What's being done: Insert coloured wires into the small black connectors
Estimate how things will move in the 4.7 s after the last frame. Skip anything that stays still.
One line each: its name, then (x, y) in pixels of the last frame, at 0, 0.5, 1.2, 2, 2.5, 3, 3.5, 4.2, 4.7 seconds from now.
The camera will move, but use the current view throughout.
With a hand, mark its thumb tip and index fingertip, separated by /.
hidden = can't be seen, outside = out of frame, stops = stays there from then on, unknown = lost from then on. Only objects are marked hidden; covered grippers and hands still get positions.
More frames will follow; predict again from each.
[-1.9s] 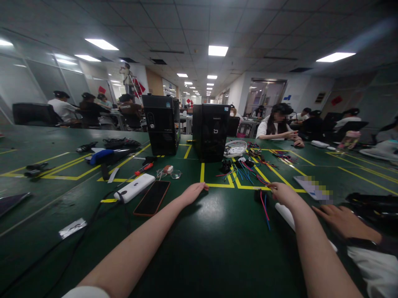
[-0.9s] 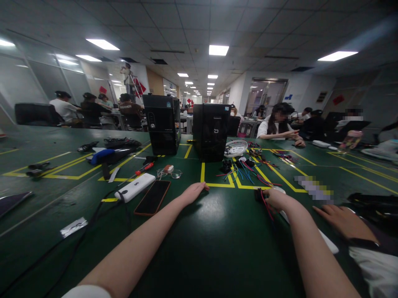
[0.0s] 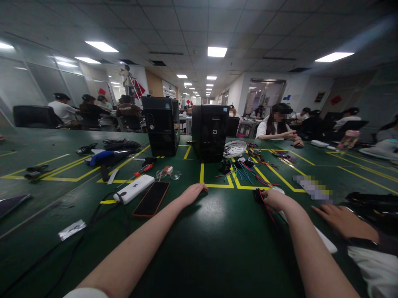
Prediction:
small black connector: (257, 195) (208, 195) (204, 195) (200, 193) (199, 190) stops
coloured wires: (267, 209) (231, 198) (227, 194) (226, 196) (223, 194) (213, 193) (211, 196) (211, 197) (214, 199)
left hand: (204, 182)/(209, 190) (203, 183)/(207, 188) (201, 184)/(201, 188) (203, 201)/(208, 191) (206, 197)/(207, 189) stops
right hand: (265, 202)/(258, 199) (220, 196)/(212, 191) (212, 197)/(206, 190) (205, 194)/(203, 193) (203, 191)/(202, 191) (216, 183)/(213, 181) (210, 190)/(208, 190) (214, 185)/(210, 187) (206, 193)/(206, 195)

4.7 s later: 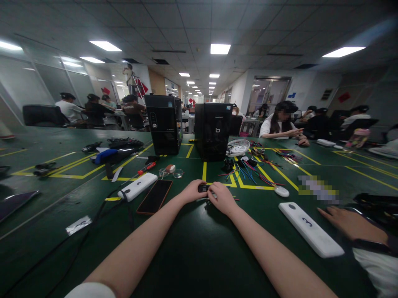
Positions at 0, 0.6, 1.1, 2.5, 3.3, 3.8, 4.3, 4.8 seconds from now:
small black connector: (203, 188) (205, 190) (205, 189) (204, 187) (209, 189) (241, 193) (258, 196) (258, 196)
coloured wires: (218, 199) (215, 201) (213, 201) (211, 203) (215, 196) (242, 189) (266, 184) (263, 188)
left hand: (208, 194)/(207, 185) (210, 195)/(213, 188) (210, 195)/(212, 186) (208, 192)/(207, 184) (211, 198)/(213, 181) stops
right hand: (209, 192)/(209, 194) (211, 190)/(210, 188) (213, 186)/(211, 188) (218, 203)/(214, 200) (212, 194)/(214, 186) (241, 193)/(245, 194) (262, 187)/(264, 190) (263, 188)/(260, 186)

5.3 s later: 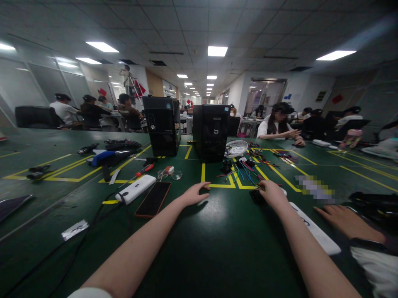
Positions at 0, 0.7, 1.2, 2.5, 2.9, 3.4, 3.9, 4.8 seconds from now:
small black connector: (257, 196) (257, 196) (257, 196) (257, 196) (257, 196) (257, 196) (236, 195) (203, 194)
coloured wires: (261, 187) (256, 189) (265, 199) (266, 199) (270, 209) (270, 209) (264, 199) (228, 194)
right hand: (262, 189)/(258, 186) (258, 192)/(256, 195) (267, 188)/(264, 190) (266, 198)/(261, 199) (267, 186)/(264, 189) (265, 191)/(260, 191) (231, 195)/(234, 188) (201, 198)/(202, 190)

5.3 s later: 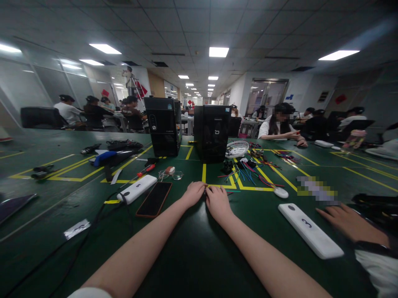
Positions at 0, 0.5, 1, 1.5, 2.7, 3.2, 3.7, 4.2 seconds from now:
coloured wires: (229, 195) (229, 195) (231, 192) (230, 191) (230, 192) (207, 209) (210, 209) (211, 208)
left hand: (204, 186)/(208, 186) (205, 186)/(210, 187) (206, 195)/(209, 182) stops
right hand: (208, 196)/(205, 189) (208, 196)/(205, 189) (214, 193)/(212, 191) (210, 194)/(208, 192) (210, 191)/(208, 191) (209, 193)/(207, 192) (214, 191)/(214, 190) (218, 186)/(216, 188)

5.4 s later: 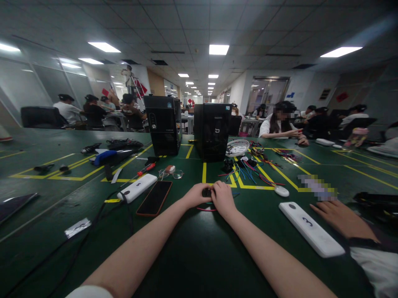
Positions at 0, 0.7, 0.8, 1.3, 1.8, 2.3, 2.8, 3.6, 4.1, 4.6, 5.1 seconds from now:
small black connector: (206, 192) (204, 188) (205, 189) (205, 189) (206, 189) (206, 190) (204, 189) (239, 194) (258, 197) stops
coloured wires: (209, 208) (210, 207) (210, 207) (210, 207) (208, 209) (210, 209) (211, 203) (269, 202) (263, 191) stops
left hand: (213, 199)/(214, 191) (205, 193)/(208, 186) (204, 195)/(207, 187) (206, 194)/(208, 187) (209, 194)/(208, 187) (209, 194)/(208, 187) (208, 192)/(207, 185) (209, 194)/(211, 185) (209, 194)/(211, 187) stops
right hand: (213, 190)/(212, 190) (205, 199)/(202, 199) (203, 202)/(200, 201) (199, 209)/(199, 201) (211, 209)/(208, 203) (211, 207)/(208, 203) (210, 197)/(209, 194) (241, 196)/(244, 196) (260, 191)/(267, 198) (262, 190)/(259, 189) (262, 192)/(258, 188)

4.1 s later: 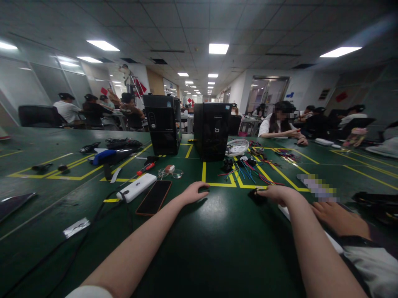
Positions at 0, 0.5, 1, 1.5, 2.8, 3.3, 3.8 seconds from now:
small black connector: (257, 197) (258, 198) (258, 197) (262, 195) (267, 196) stops
coloured wires: (262, 190) (267, 188) (265, 189) (269, 189) (277, 207) stops
right hand: (259, 191)/(266, 197) (262, 190)/(258, 189) (261, 192)/(257, 188) (265, 193)/(260, 189) (277, 190)/(274, 188) (273, 192)/(270, 195) (275, 188)/(272, 188)

